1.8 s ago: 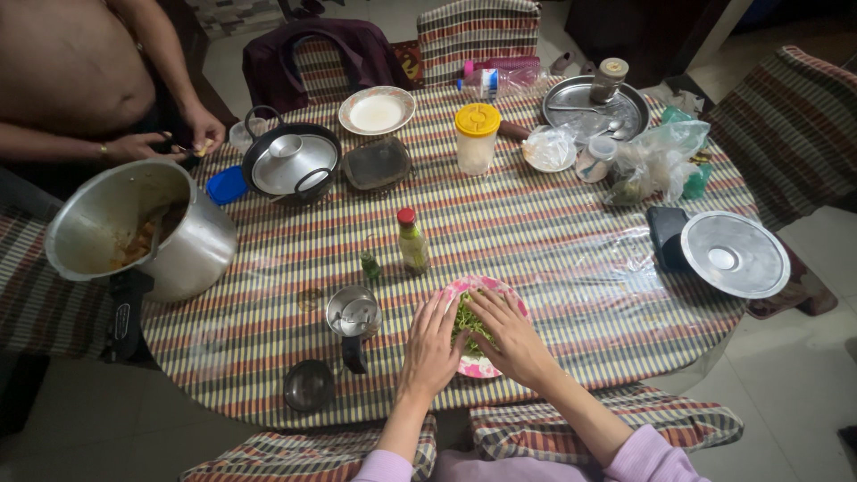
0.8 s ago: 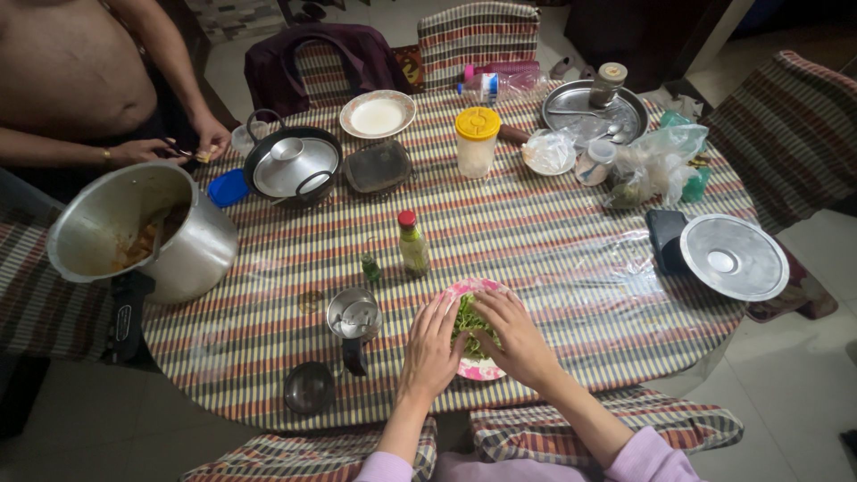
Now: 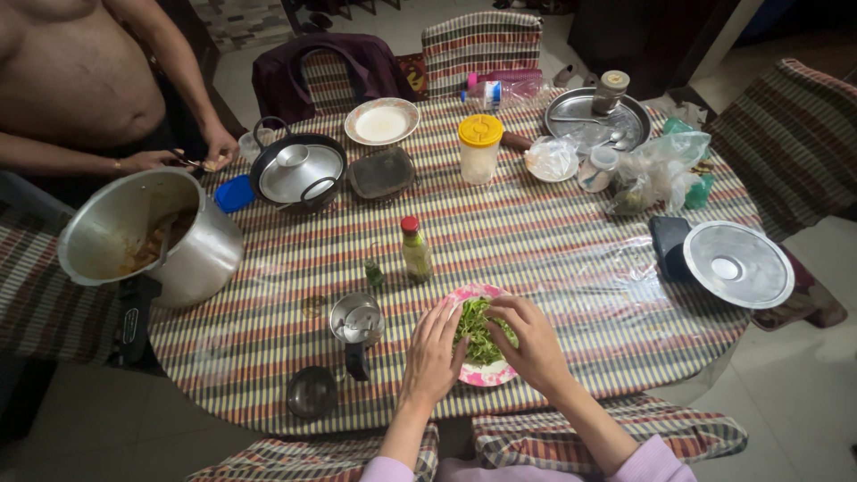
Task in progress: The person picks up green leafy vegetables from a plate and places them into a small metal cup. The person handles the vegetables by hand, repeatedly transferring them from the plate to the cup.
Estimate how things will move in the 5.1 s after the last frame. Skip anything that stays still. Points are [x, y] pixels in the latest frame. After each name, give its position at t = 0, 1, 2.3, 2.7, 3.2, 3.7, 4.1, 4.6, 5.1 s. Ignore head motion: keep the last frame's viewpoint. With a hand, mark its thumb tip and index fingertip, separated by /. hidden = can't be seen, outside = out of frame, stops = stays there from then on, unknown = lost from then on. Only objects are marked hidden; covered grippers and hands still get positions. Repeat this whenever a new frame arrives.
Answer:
pink floral plate: [482, 335] [482, 335] [480, 337] [487, 332] [531, 306] [496, 297] [495, 334] [498, 337] [499, 342]
pile of leafy greens: [479, 331] [479, 331] [478, 332] [485, 327] [529, 302] [493, 292] [492, 324] [483, 323] [488, 328]
left hand: [466, 336]/[457, 304] [447, 327]/[425, 301] [383, 320]/[326, 310] [383, 320]/[326, 309] [385, 319]/[327, 308] [427, 305]/[417, 300] [415, 339]/[436, 324] stops
right hand: [488, 329]/[490, 314] [490, 320]/[493, 284] [519, 307]/[515, 312] [525, 302]/[522, 309] [572, 281]/[564, 287] [553, 273]/[542, 280] [548, 297]/[565, 258] [487, 387]/[467, 332] [523, 326]/[510, 310]

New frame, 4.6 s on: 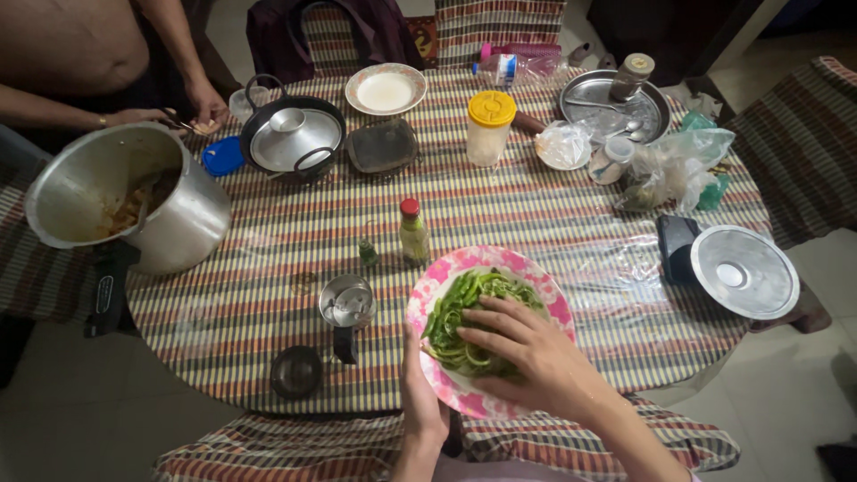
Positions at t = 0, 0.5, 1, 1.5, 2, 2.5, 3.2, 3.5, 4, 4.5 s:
pink floral plate: [490, 332] [491, 337] [492, 338] [501, 330] [494, 328] [500, 341] stops
pile of leafy greens: [477, 320] [482, 326] [484, 328] [495, 320] [484, 321] [485, 336] [501, 340] [503, 347] [505, 341] [504, 336]
left hand: [402, 332]/[438, 311] [406, 333]/[434, 315] [402, 333]/[435, 318] [418, 328]/[421, 320] [409, 330]/[424, 327] [413, 335]/[427, 333] [412, 334]/[426, 324] [418, 335]/[431, 329] [416, 336]/[433, 335] [415, 334]/[425, 328]
right hand: [476, 388]/[459, 329] [519, 325]/[507, 308] [526, 307]/[518, 281] [608, 289]/[579, 283] [508, 403]/[497, 379] [515, 364]/[496, 334] [550, 309]/[540, 295] [508, 342]/[499, 329] [549, 299]/[540, 290] [596, 256]/[603, 236]

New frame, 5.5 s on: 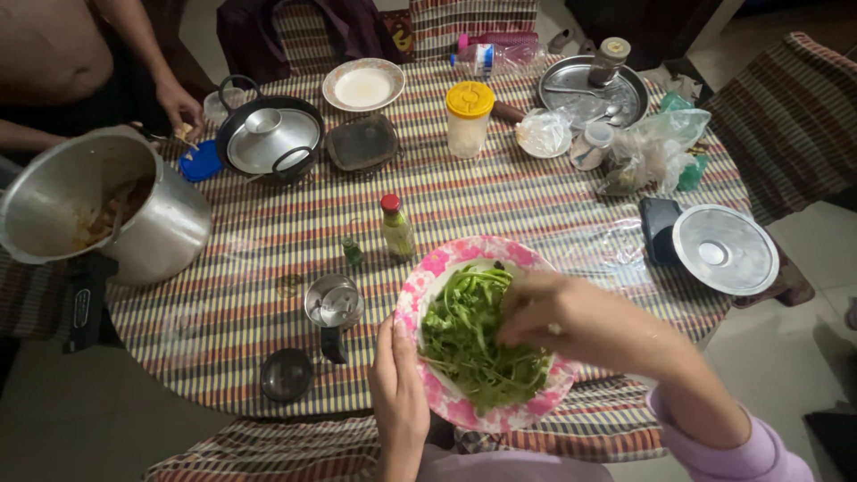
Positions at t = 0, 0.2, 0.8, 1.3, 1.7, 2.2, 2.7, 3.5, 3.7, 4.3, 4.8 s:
pink floral plate: [487, 333] [489, 335] [488, 333] [479, 327] [471, 319] [476, 322] [480, 325] [471, 316] stops
pile of leafy greens: [479, 335] [485, 335] [484, 329] [471, 318] [463, 303] [508, 247] [478, 310] [464, 293] stops
left hand: [399, 331]/[405, 320] [398, 333]/[406, 324] [394, 329]/[413, 329] [390, 325]/[403, 324] [384, 317]/[397, 315] [388, 321]/[403, 316] [391, 319]/[416, 320] [383, 318]/[395, 313] [382, 317]/[388, 307] [382, 318]/[388, 306] [385, 318]/[401, 315]
right hand: [509, 348]/[497, 341] [500, 308]/[482, 283] [503, 306]/[479, 283] [502, 371]/[466, 282] [493, 329]/[471, 282] [541, 234]/[529, 221] [485, 290]/[468, 261] [522, 317]/[517, 309] [525, 330]/[514, 315] [554, 288]/[544, 278] [504, 329]/[498, 313]

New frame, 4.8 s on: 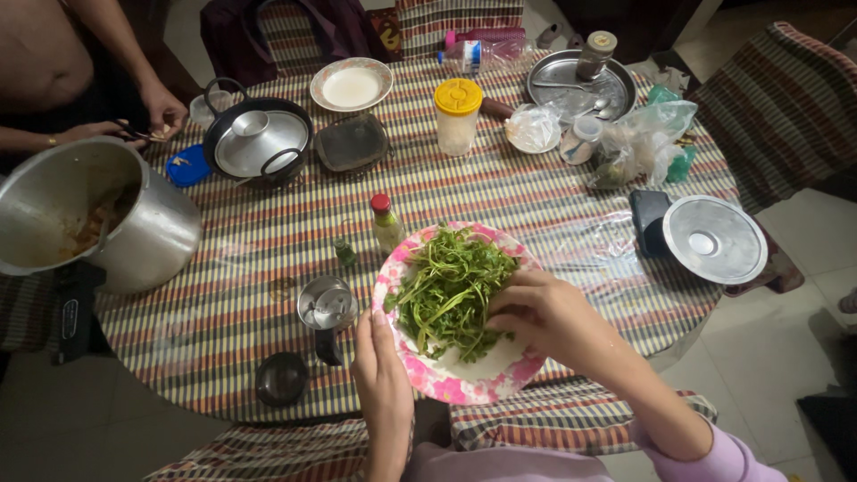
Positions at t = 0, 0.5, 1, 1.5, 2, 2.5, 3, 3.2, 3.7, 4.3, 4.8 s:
pile of leafy greens: [453, 291] [452, 290] [454, 292] [453, 292] [451, 291] [451, 292] [454, 296] [455, 296] [461, 297] [460, 303] [465, 306]
thin dark wilted stem: hidden hidden hidden hidden hidden hidden hidden hidden [534, 233] [653, 114] [593, 198]
right hand: [496, 327]/[489, 312] [501, 342]/[483, 316] [536, 293]/[528, 283] [528, 295]/[526, 300] [516, 338]/[497, 324] [534, 340]/[499, 343] [511, 289]/[497, 270] [507, 285]/[490, 268] [575, 230]/[572, 218] [698, 74]/[702, 65] [616, 189]/[606, 181]

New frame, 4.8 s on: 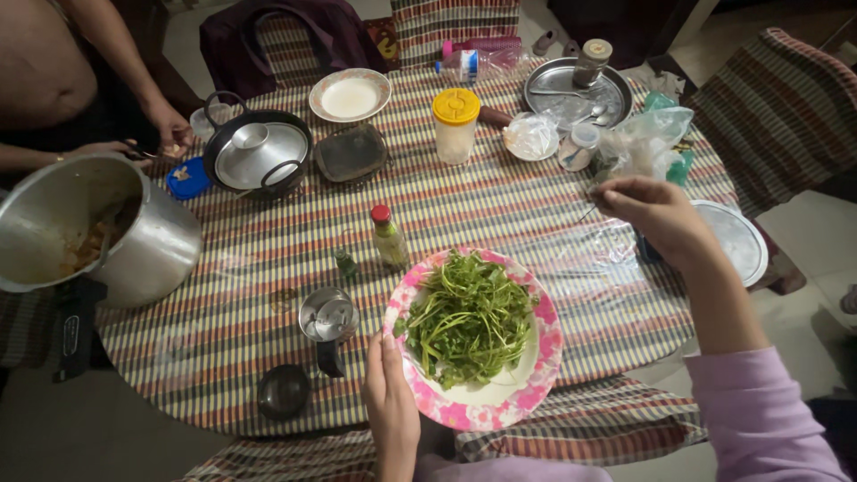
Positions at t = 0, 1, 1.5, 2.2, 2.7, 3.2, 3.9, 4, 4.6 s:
pink floral plate: [473, 339] [483, 347] [480, 346] [472, 346] [474, 345] [476, 343] [472, 321] stops
thin dark wilted stem: [592, 209] hidden hidden hidden hidden hidden [576, 262] stops
left hand: [386, 342]/[397, 337] [389, 348]/[408, 347] [387, 350]/[402, 340] [380, 351]/[394, 341] [382, 351]/[394, 341] [383, 351]/[389, 341] [418, 317]/[419, 311] [422, 318]/[424, 314] [426, 305]/[409, 292]
right hand: [614, 198]/[605, 190] [575, 266]/[552, 251] [547, 299]/[528, 282] [536, 298]/[526, 283] [536, 286]/[523, 278] [525, 298]/[517, 281] [516, 282]/[514, 277] [517, 284]/[515, 280] [500, 289]/[498, 286]

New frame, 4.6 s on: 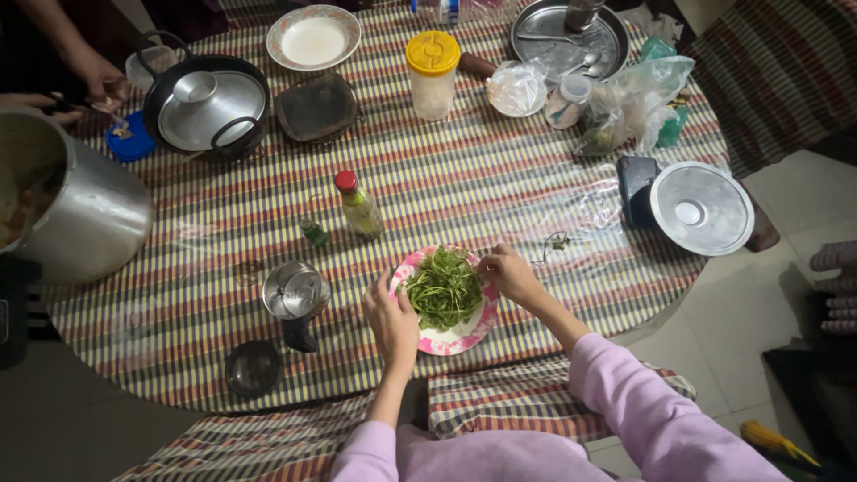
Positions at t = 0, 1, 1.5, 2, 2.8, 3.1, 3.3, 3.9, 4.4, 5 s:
pink floral plate: [443, 300] [443, 300] [443, 300] [443, 300] [443, 300] [443, 300] [443, 300] [449, 315] [476, 311] [482, 322]
pile of leafy greens: [442, 288] [442, 288] [442, 288] [442, 288] [442, 288] [442, 288] [442, 288] [448, 304] [477, 301] [496, 313]
steel mixer cup with black handle: [296, 292] [296, 292] [296, 292] [296, 292] [296, 292] [296, 292] [296, 292] [312, 290] [390, 289] [432, 296]
left hand: [402, 290]/[385, 275] [460, 296]/[458, 290] [453, 298]/[451, 291] [431, 284]/[431, 279] [436, 288]/[437, 282] [442, 292]/[442, 286] [444, 296]/[445, 286] [347, 303]/[271, 276] [411, 317]/[358, 259] [399, 311]/[412, 276]
right hand: [483, 274]/[481, 271] [478, 275]/[466, 277] [468, 291]/[461, 284] [549, 239]/[547, 229] [563, 240]/[570, 224] [473, 297]/[472, 289] [458, 310]/[453, 303] [495, 294]/[495, 289] [522, 301]/[524, 294] [515, 278]/[508, 261]

